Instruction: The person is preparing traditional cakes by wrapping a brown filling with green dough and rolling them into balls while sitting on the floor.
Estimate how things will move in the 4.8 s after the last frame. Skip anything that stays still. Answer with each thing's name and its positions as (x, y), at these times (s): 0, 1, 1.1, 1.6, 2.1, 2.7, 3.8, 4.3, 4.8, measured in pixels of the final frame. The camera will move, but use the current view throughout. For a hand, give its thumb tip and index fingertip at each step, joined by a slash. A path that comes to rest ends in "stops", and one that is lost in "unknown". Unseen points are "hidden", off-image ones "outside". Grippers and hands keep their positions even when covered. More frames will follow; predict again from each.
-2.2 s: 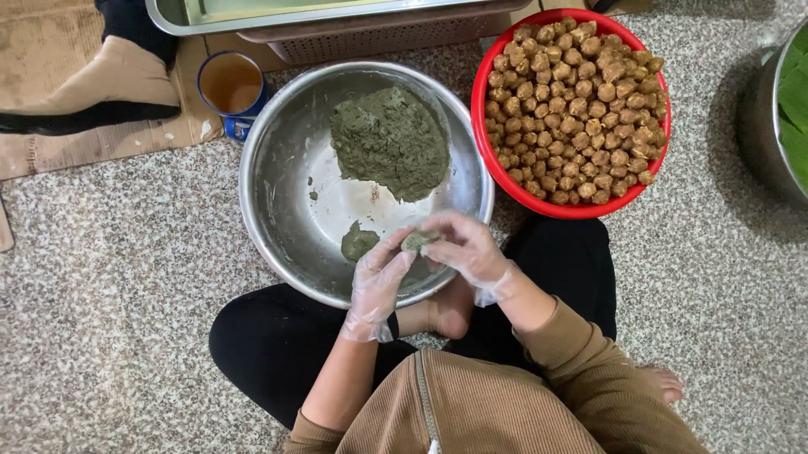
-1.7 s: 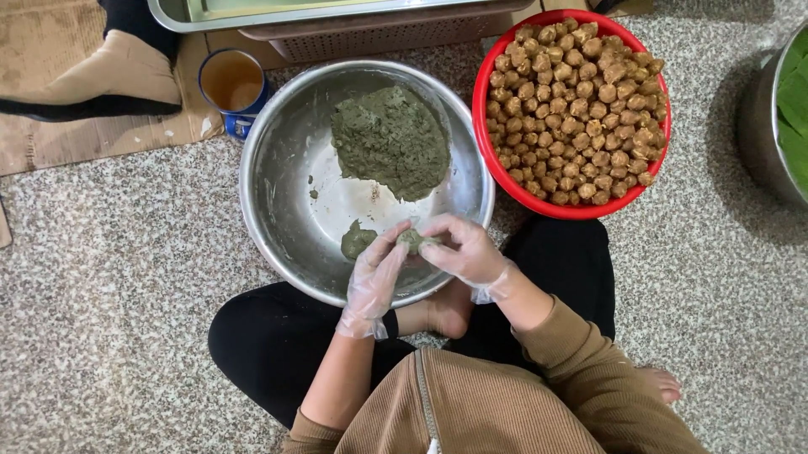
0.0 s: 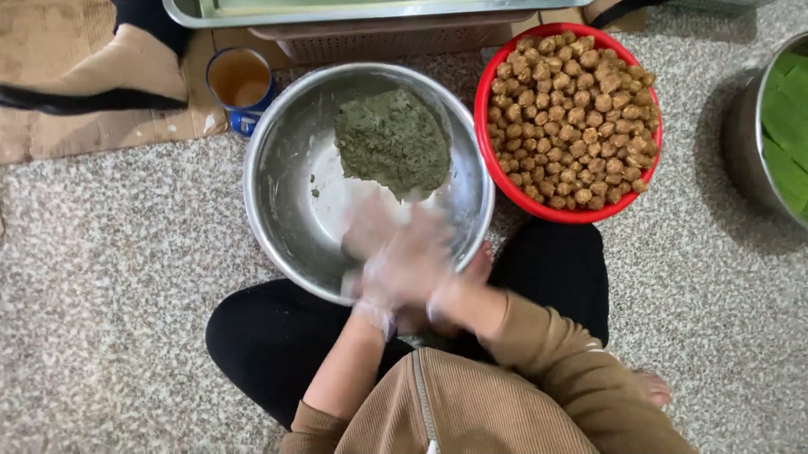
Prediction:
green dough ball: hidden (412, 240) (410, 239) (469, 213) (518, 57) hidden hidden hidden hidden
left hand: (407, 253)/(390, 226) (399, 229)/(407, 220) (398, 225)/(409, 225) (351, 218)/(380, 211) (360, 218)/(374, 216) (356, 212)/(371, 208) (364, 211)/(363, 210) (361, 209)/(378, 213) (382, 237)/(392, 227)
right hand: (340, 277)/(346, 217) (396, 264)/(399, 212) (396, 263)/(398, 215) (487, 178)/(460, 205) (511, 57)/(518, 38) outside (375, 235)/(376, 229) (371, 242)/(373, 229) (341, 206)/(345, 154)

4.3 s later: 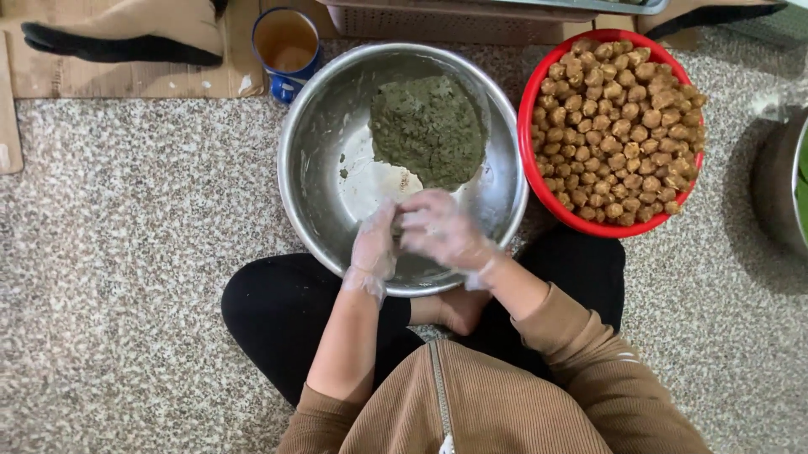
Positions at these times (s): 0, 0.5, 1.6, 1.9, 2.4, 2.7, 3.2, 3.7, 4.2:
green dough ball: (396, 227) hidden hidden (420, 235) (420, 221) (418, 230) (427, 222) (427, 233) (433, 231)
left hand: (390, 202)/(405, 208) (407, 233)/(419, 224) (418, 222)/(419, 212) (438, 235)/(425, 231) (411, 219)/(420, 211) (430, 229)/(428, 216) (431, 223)/(430, 215) (430, 226)/(430, 236) (442, 241)/(440, 215)
right hand: (403, 238)/(405, 225) (379, 198)/(391, 144) (419, 214)/(419, 183) (409, 222)/(411, 207) (428, 224)/(424, 197) (538, 134)/(533, 115) (548, 145)/(553, 139) (436, 250)/(454, 238) (435, 239)/(447, 202)

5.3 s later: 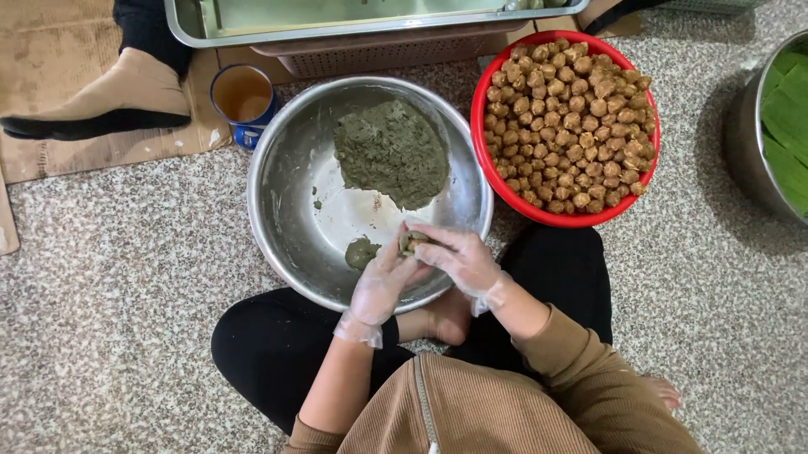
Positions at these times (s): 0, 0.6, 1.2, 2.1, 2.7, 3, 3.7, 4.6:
green dough ball: (412, 242) (412, 253) (416, 255) (413, 255) (411, 260) (410, 259) (406, 253) (398, 245)
left hand: (417, 259)/(410, 230) (404, 250)/(404, 250) (413, 252)/(413, 248) (416, 252)/(420, 231) (411, 266)/(412, 248) (418, 268)/(408, 250) (410, 253)/(412, 237) (396, 246)/(406, 249)
right hand: (413, 252)/(407, 230) (402, 269)/(400, 232) (402, 275)/(400, 237) (413, 241)/(410, 234) (416, 270)/(413, 254) (421, 263)/(425, 249) (416, 261)/(422, 252) (402, 254)/(405, 237)

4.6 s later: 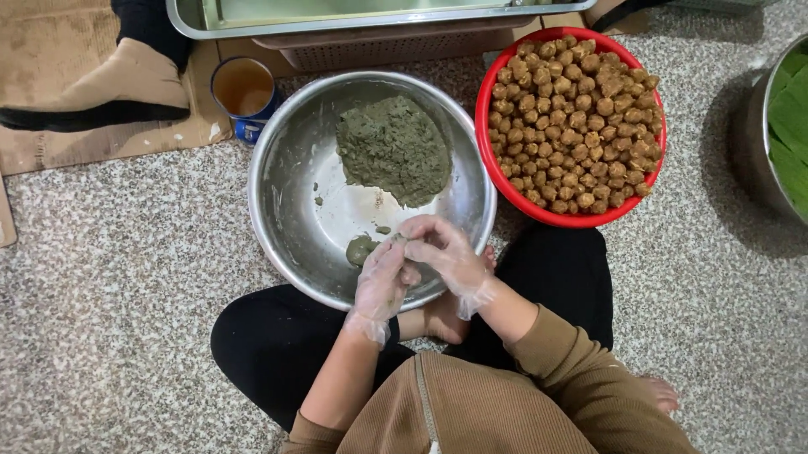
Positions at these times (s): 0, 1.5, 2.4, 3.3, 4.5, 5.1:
green dough ball: (400, 242) (413, 249) (396, 243) hidden (404, 247) (298, 232)
left hand: (398, 243)/(408, 246) (408, 252)/(411, 234) (386, 237)/(392, 224) (404, 228)/(401, 236) (379, 232)/(402, 216) (278, 221)/(287, 211)
right hand: (404, 251)/(408, 234) (415, 254)/(420, 243) (419, 255)/(422, 237) (362, 244)/(367, 189) (399, 264)/(389, 227) (374, 217)/(371, 206)

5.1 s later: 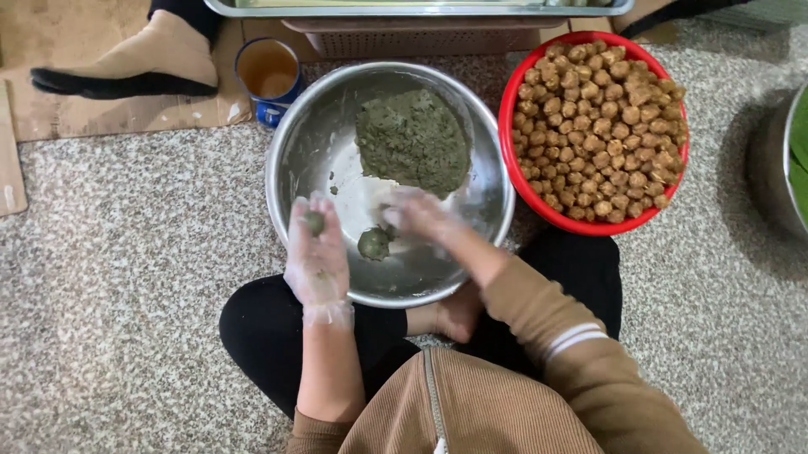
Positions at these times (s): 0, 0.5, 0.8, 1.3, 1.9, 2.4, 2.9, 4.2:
green dough ball: (313, 223) (312, 211) (329, 210) (351, 224) (377, 241) hidden hidden outside
left hand: (295, 211)/(304, 201) (292, 200)/(309, 192) (308, 208)/(321, 187) (362, 220)/(363, 209) (353, 216)/(382, 219) (374, 219)/(386, 200) (343, 250)/(359, 209) (367, 221)/(384, 208)
right hand: (385, 214)/(382, 203) (335, 194)/(341, 191) (351, 202)/(346, 188) (363, 231)/(365, 233) (370, 246)/(373, 209) (348, 262)/(342, 196) (332, 240)/(327, 176) outside

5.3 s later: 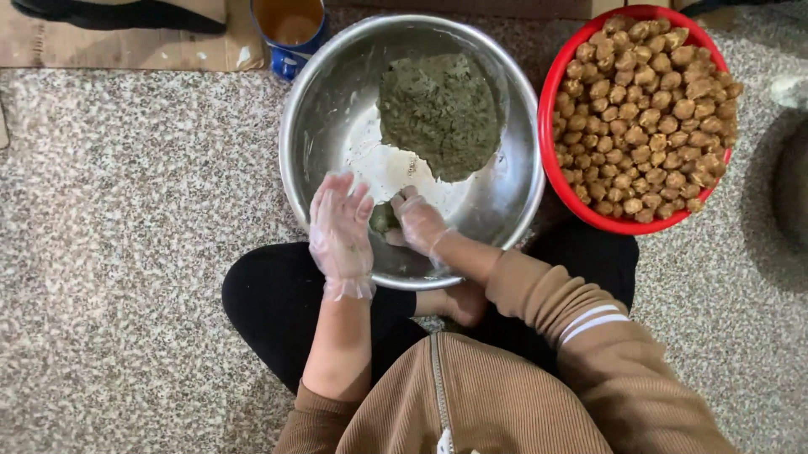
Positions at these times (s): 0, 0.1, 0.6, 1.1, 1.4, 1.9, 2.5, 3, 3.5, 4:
small green dough lump: (384, 218) (382, 218) (411, 216) (419, 236) (382, 233) stops
left hand: (328, 192)/(332, 177) (343, 191)/(345, 177) (399, 220)/(396, 208) (411, 207)/(426, 215) (417, 226)/(420, 203) (414, 223)/(405, 196) (366, 288)/(366, 210) (427, 224)/(431, 211) (437, 232)/(435, 232) (440, 231)/(441, 211)
right hand: (396, 227)/(396, 200) (389, 235)/(394, 206) (413, 218)/(407, 202) (412, 261)/(417, 218) (408, 255)/(419, 246) (404, 243)/(410, 191) (397, 225)/(409, 160) (526, 138)/(530, 137) (420, 233)/(421, 211) (555, 133)/(557, 122)

